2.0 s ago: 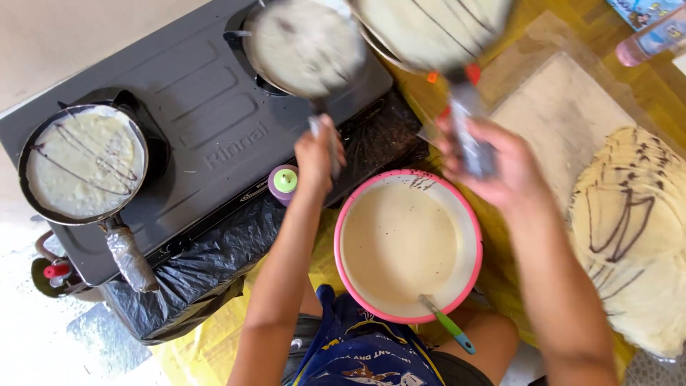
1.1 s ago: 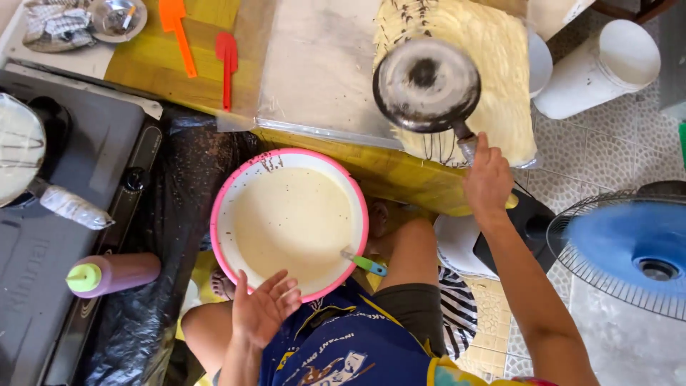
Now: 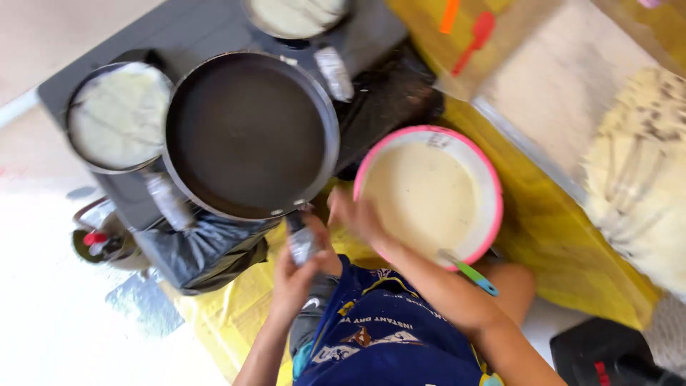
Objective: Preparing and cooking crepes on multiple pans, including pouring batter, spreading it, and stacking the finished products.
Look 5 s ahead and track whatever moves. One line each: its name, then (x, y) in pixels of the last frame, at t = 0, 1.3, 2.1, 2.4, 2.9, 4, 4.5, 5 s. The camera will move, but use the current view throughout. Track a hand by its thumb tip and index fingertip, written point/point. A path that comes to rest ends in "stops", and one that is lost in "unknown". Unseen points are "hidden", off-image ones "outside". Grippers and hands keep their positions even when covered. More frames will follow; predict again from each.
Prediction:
small frying pan with foil-wrapped handle: (251, 137) (443, 199) (201, 183) (332, 172) (454, 215) (416, 193) (427, 184) (408, 178)
purple squeeze bottle with green cap: hidden (510, 263) (294, 141) (295, 148) stops
metal ladle with green handle: (463, 268) (463, 268) (463, 268) (463, 268) (463, 268) (503, 241) (486, 227) (493, 194)
left hand: (326, 254)/(315, 238) (403, 275)/(391, 281) (260, 299)/(254, 293) (323, 293)/(320, 285) (406, 302)/(398, 298) (366, 247)/(342, 245) (386, 230)/(373, 241) (375, 242)/(380, 256)
right hand: (329, 200)/(333, 209) (487, 268)/(508, 232) (295, 163)/(302, 123) (429, 154)/(428, 146) (559, 348)/(557, 348) (549, 275)/(552, 266) (535, 285)/(534, 262) (539, 259)/(542, 237)

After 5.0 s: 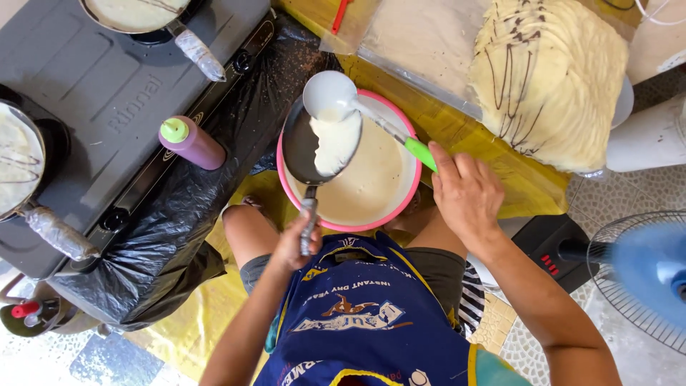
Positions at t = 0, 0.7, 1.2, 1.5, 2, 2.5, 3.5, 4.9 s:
small frying pan with foil-wrapped handle: (319, 139) (366, 157) (387, 154) (396, 134) (359, 128) (354, 152) (350, 165) (25, 162)
small frying pan with foil-wrapped handle: (16, 159) (16, 159) (16, 159) (16, 159) (16, 159) (16, 159) (16, 159) (503, 99)
metal ladle with green handle: (381, 122) (397, 148) (433, 129) (415, 119) (419, 148) (396, 203) hidden (414, 221)
left hand: (308, 209)/(318, 222) (333, 190)/(329, 210) (353, 230)/(350, 236) (372, 227)/(368, 230) (335, 204)/(331, 212) (288, 202)/(285, 212) (292, 225)/(294, 226) (168, 271)/(214, 268)
right hand: (440, 170)/(433, 148) (447, 194)/(446, 170) (480, 190)/(479, 163) (480, 179)/(470, 154) (474, 200)/(477, 176) (425, 226)/(418, 215) (164, 228)/(170, 233) (501, 203)/(498, 188)

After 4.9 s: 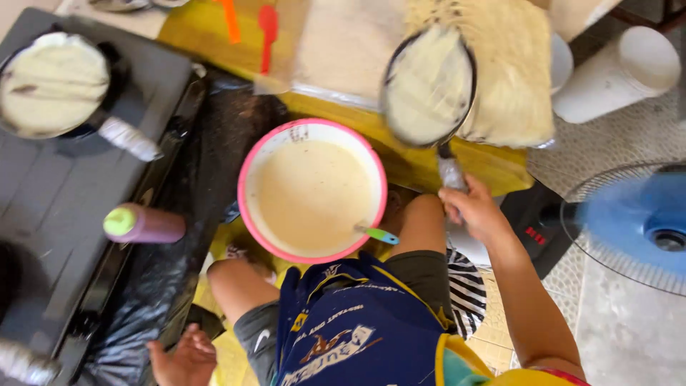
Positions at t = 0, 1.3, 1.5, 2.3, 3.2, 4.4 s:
small frying pan with foil-wrapped handle: (429, 86) (337, 35) (223, 110) (155, 255) (323, 176) (259, 175)
purple squeeze bottle with green cap: (144, 224) (144, 224) (144, 224) (202, 201) (369, 184) (141, 212)
metal ladle with green handle: (374, 233) (374, 233) (374, 233) (374, 233) (374, 233) (367, 210)
left hand: (141, 344)/(189, 326) (282, 274)/(286, 273) (300, 261)/(279, 233) (209, 344)/(222, 351) (308, 265)/(311, 279) (270, 276)/(270, 303)
right hand: (448, 193)/(443, 178) (414, 104)/(415, 86) (313, 192)/(307, 216) (195, 219)/(202, 171) (354, 204)/(368, 167) (386, 207)/(392, 209)

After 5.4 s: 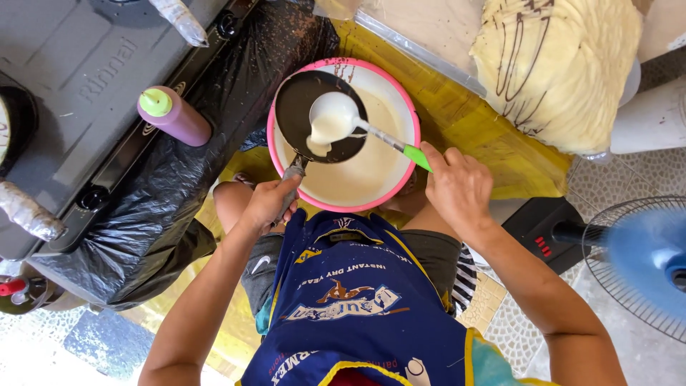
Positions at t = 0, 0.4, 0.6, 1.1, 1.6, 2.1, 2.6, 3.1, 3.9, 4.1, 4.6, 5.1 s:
small frying pan with foil-wrapped handle: (169, 11) (169, 11) (169, 11) (169, 11) (169, 11) (169, 11) (169, 11) (169, 11) (169, 11) outside outside (549, 27)
small frying pan with foil-wrapped handle: (320, 117) (301, 116) (300, 101) (357, 137) (370, 129) (384, 124) (345, 125) (343, 134) (319, 128) (303, 112) outside outside
metal ladle with green handle: (375, 132) (368, 98) (361, 107) (389, 126) (421, 120) (416, 107) (427, 125) (388, 186) (400, 193) stops
left hand: (296, 176)/(296, 196) (280, 190)/(292, 207) (304, 195)/(314, 207) (320, 171)/(319, 194) (326, 196)/(321, 213) (345, 213)/(345, 227) (311, 195)/(302, 209) (294, 189)/(271, 199) (315, 201)/(313, 222) (302, 185)/(306, 202) outside/(186, 23) (200, 69)/(248, 85)
right hand: (439, 168)/(425, 148) (435, 141)/(420, 119) (444, 150)/(422, 129) (440, 171)/(434, 146) (450, 176)/(455, 152) (460, 167)/(458, 135) (450, 173)/(458, 152) (407, 210)/(400, 196) (240, 29)/(248, 38) outside/(160, 10) (389, 26)/(362, 22) (502, 164)/(495, 155)

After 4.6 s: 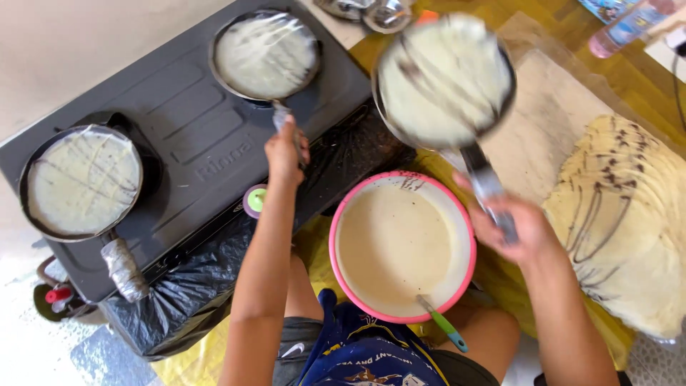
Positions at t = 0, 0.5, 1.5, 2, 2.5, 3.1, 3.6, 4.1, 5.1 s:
small frying pan with foil-wrapped handle: (444, 81) (613, 231) (426, 168) (137, 267) (357, 254) (417, 266) (137, 267) (339, 232) (405, 239)
small frying pan with foil-wrapped handle: (266, 56) (315, 173) stops
purple squeeze bottle with green cap: (256, 200) (256, 200) (256, 200) (280, 206) (412, 297) (493, 334) (288, 217) (272, 207) (272, 207)
metal ladle with green handle: (437, 317) (437, 317) (437, 317) (437, 317) (437, 317) (437, 317) (456, 313) (469, 310) (455, 265)
left hand: (288, 119)/(299, 136) (302, 183)/(336, 198) (448, 338)/(434, 289) (223, 371)/(225, 370) (342, 336)/(331, 362) (382, 335)/(375, 347) (231, 378)/(231, 374) (329, 334)/(313, 341) (362, 281)/(352, 295)
right hand: (485, 203)/(457, 188) (569, 332)/(561, 316) (446, 294)/(432, 286) (270, 235)/(293, 187) (405, 321)/(413, 274) (472, 335)/(497, 301) (283, 241)/(296, 199) (431, 290)/(433, 284) (512, 328)/(510, 302)

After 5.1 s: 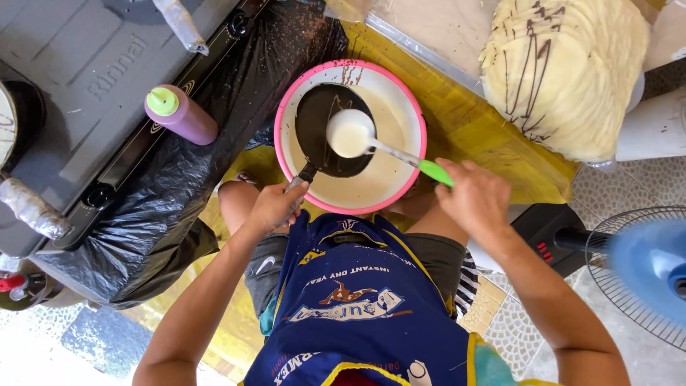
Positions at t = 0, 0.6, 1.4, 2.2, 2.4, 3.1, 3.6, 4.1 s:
small frying pan with foil-wrapped handle: (334, 130) (315, 122) (364, 151) (392, 142) (392, 147) (343, 138) (344, 148) (318, 135)
metal ladle with green handle: (393, 152) (379, 109) (396, 148) (418, 128) (409, 127) (392, 191) (385, 205) hidden
left hand: (304, 185)/(298, 202) (293, 196)/(307, 214) (335, 191)/(326, 210) (343, 224)/(339, 237) (342, 227)/(338, 241) (292, 211)/(267, 222) (283, 206)/(285, 205) (298, 213)/(290, 213)
right hand: (444, 188)/(440, 164) (436, 157)/(428, 132) (438, 192)/(438, 167) (466, 184)/(468, 160) (457, 185)/(458, 162) (422, 216)/(419, 203) (400, 216)/(397, 208) (194, 225)/(194, 218)

